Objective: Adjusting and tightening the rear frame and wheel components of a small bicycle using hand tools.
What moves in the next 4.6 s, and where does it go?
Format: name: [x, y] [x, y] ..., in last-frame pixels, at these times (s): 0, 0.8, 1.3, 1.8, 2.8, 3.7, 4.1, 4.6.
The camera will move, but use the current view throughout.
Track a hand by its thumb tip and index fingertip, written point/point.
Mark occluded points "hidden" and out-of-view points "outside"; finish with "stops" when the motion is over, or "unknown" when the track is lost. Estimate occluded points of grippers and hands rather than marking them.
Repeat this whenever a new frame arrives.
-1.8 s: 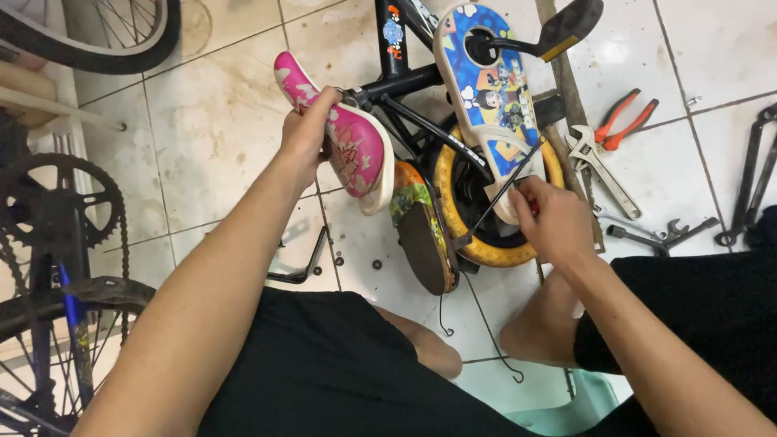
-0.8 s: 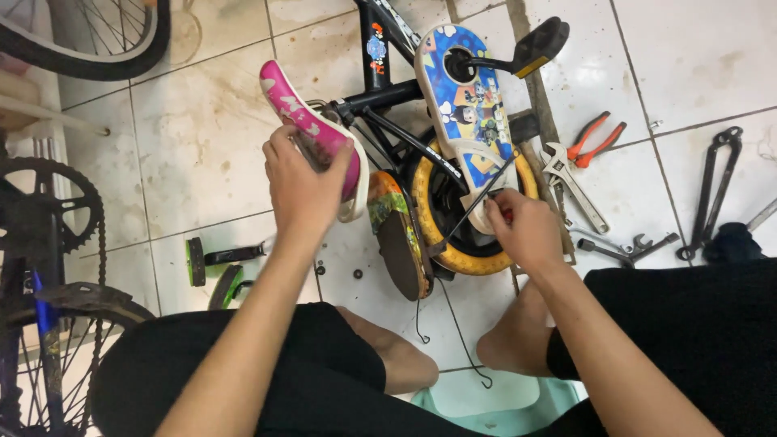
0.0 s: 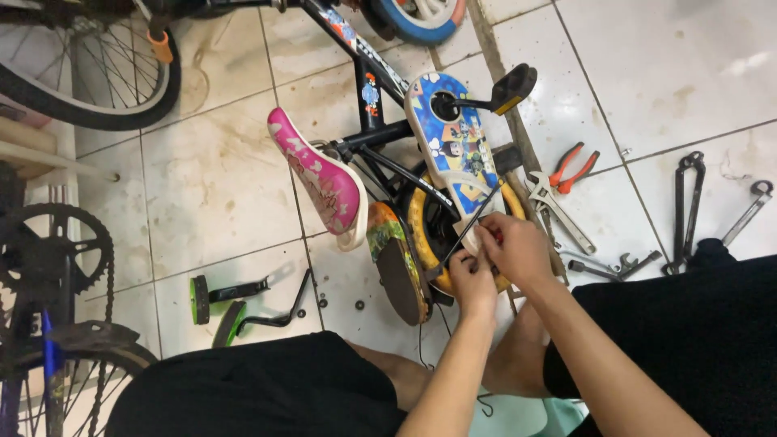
padded rear carrier with metal stays: [398, 267] [398, 267] [398, 267] [398, 267] [398, 267] [387, 271] stops
left hand: [486, 251]/[476, 251] [485, 258]/[476, 250] [487, 254]/[475, 248] [486, 254]/[475, 249] [485, 262]/[475, 248] [442, 248]/[452, 248] [433, 259]/[445, 256] [430, 257]/[445, 253]

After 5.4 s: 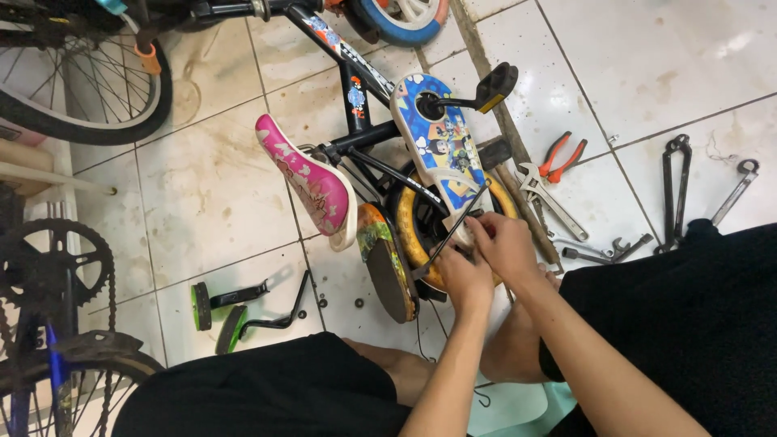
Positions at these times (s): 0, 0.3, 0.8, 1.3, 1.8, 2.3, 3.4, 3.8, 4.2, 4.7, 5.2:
left hand: [478, 248]/[457, 242] [475, 249]/[466, 246] [470, 247]/[463, 238] [468, 247]/[457, 242] [470, 246]/[458, 241] [470, 249]/[460, 242] [471, 246]/[460, 241] [472, 244]/[460, 241] [467, 239]/[457, 238] [461, 241]/[450, 240] [461, 235]/[452, 232]
right hand: [470, 223]/[474, 230] [473, 223]/[477, 225] [467, 231]/[472, 227] [472, 231]/[464, 230] [470, 220]/[475, 227] [467, 227]/[478, 231] [469, 224]/[476, 230] [481, 221]/[480, 215] [492, 223]/[489, 227] [488, 224]/[489, 228] [493, 220]/[491, 224]

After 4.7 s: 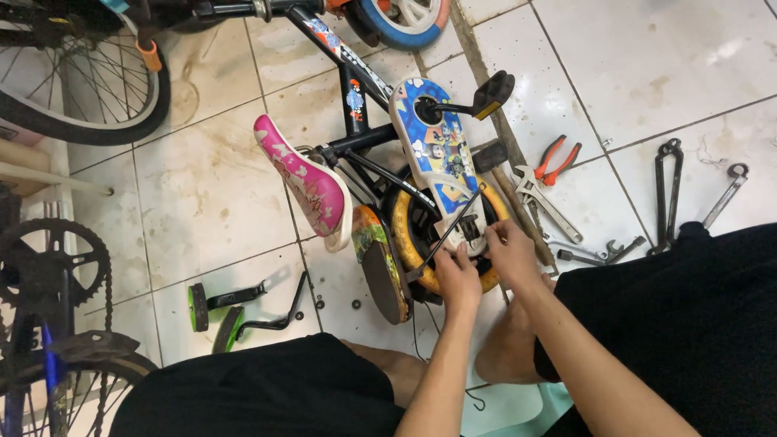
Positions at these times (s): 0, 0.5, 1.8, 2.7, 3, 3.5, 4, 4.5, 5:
padded rear carrier with metal stays: [381, 268] [381, 268] [381, 268] [387, 269] [375, 277] [358, 283] stops
left hand: [460, 247]/[450, 247] [460, 241]/[451, 238] [470, 247]/[458, 248] [451, 242]/[449, 235] [426, 259]/[439, 251] [405, 270]/[425, 271] [414, 265]/[427, 265] [408, 272]/[423, 272] [410, 268]/[430, 269]

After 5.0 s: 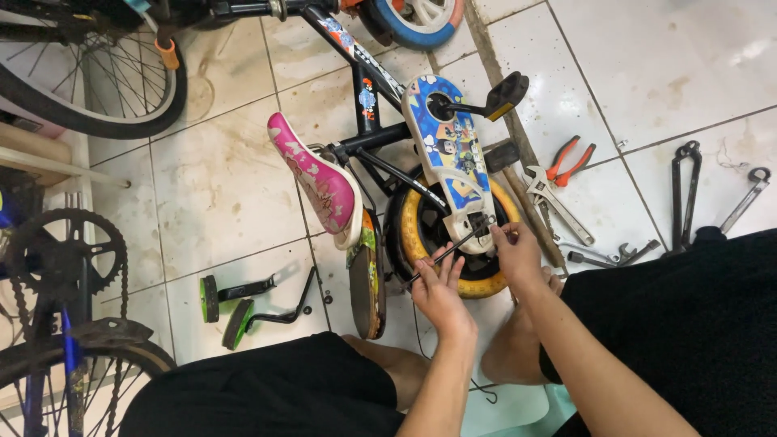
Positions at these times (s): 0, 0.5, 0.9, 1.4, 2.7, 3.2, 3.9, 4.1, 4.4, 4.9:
padded rear carrier with metal stays: [365, 279] [383, 269] [384, 269] [393, 266] [365, 297] stops
stubby red-handled screwdriver: [511, 235] [511, 234] hidden hidden [389, 277] [368, 284] [348, 290] [344, 291] [355, 292] [345, 295]
left hand: [415, 262]/[435, 263] [440, 246]/[445, 234] [446, 245]/[442, 230] [468, 240]/[457, 226] [357, 272]/[366, 273] [321, 321]/[319, 313] [323, 317]/[310, 308] [322, 318]/[310, 309] [318, 308]/[315, 301] [300, 296]/[310, 295]
right hand: [497, 226]/[501, 232] [493, 226]/[498, 231] [491, 225]/[497, 233] [491, 227]/[498, 234] [360, 269]/[373, 273] [345, 313]/[350, 308] [329, 295]/[330, 287] [335, 292]/[337, 290] [336, 293]/[339, 290] [347, 276]/[352, 270]

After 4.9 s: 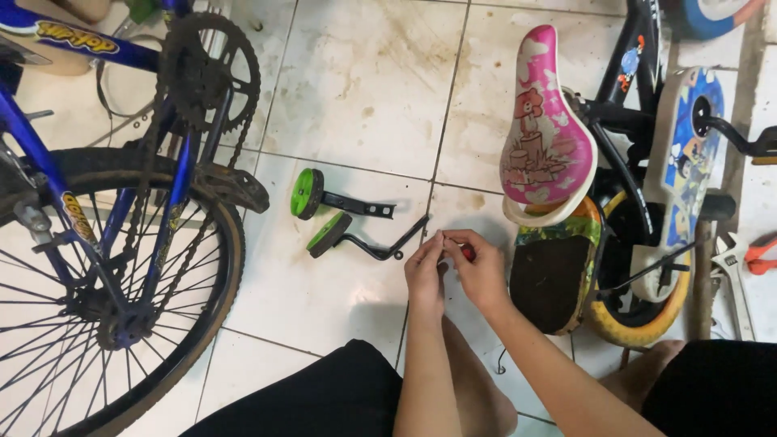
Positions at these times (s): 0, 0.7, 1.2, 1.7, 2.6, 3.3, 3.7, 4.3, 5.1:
padded rear carrier with metal stays: [552, 272] [552, 272] [561, 234] [575, 227] [579, 236] [583, 238] [552, 240] [546, 242] [554, 238]
stubby red-handled screwdriver: [466, 252] [743, 276] [695, 281] [697, 269] [674, 272] [680, 274] [681, 276] [685, 277] [679, 279]
small dark screw: [442, 238] [714, 255] [683, 257] [701, 245] [676, 254] [685, 258] [687, 260] [694, 260] [684, 263]
left hand: [443, 232]/[448, 235] [579, 241]/[554, 225] [617, 263]/[597, 241] [614, 259]/[587, 279] [639, 258]/[613, 276] [648, 248]/[616, 247] [629, 260]/[598, 254] [617, 255]/[584, 249] [625, 255]/[604, 255]
right hand: [480, 236]/[484, 233] [624, 241]/[630, 237] [663, 271]/[668, 264] [675, 258]/[677, 255] [655, 265]/[655, 264] [659, 269]/[660, 266] [663, 274]/[662, 270] [666, 274]/[666, 268] [659, 276]/[660, 273]

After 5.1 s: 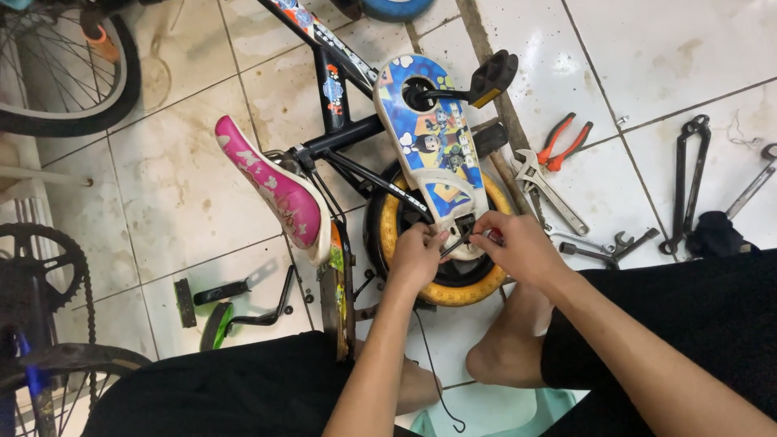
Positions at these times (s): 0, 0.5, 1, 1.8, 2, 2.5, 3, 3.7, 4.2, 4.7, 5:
left hand: [447, 237]/[440, 240] [455, 240]/[430, 233] [454, 240]/[432, 227] [451, 244]/[432, 227] [450, 244]/[434, 229] [451, 244]/[438, 229] [450, 241]/[437, 227] [454, 241]/[440, 227] [451, 239]/[434, 222] stops
right hand: [477, 243]/[480, 237] [477, 241]/[480, 234] [475, 239]/[480, 233] [461, 241]/[460, 238] [462, 243]/[458, 238] [465, 239]/[456, 238] [463, 237]/[463, 237] stops

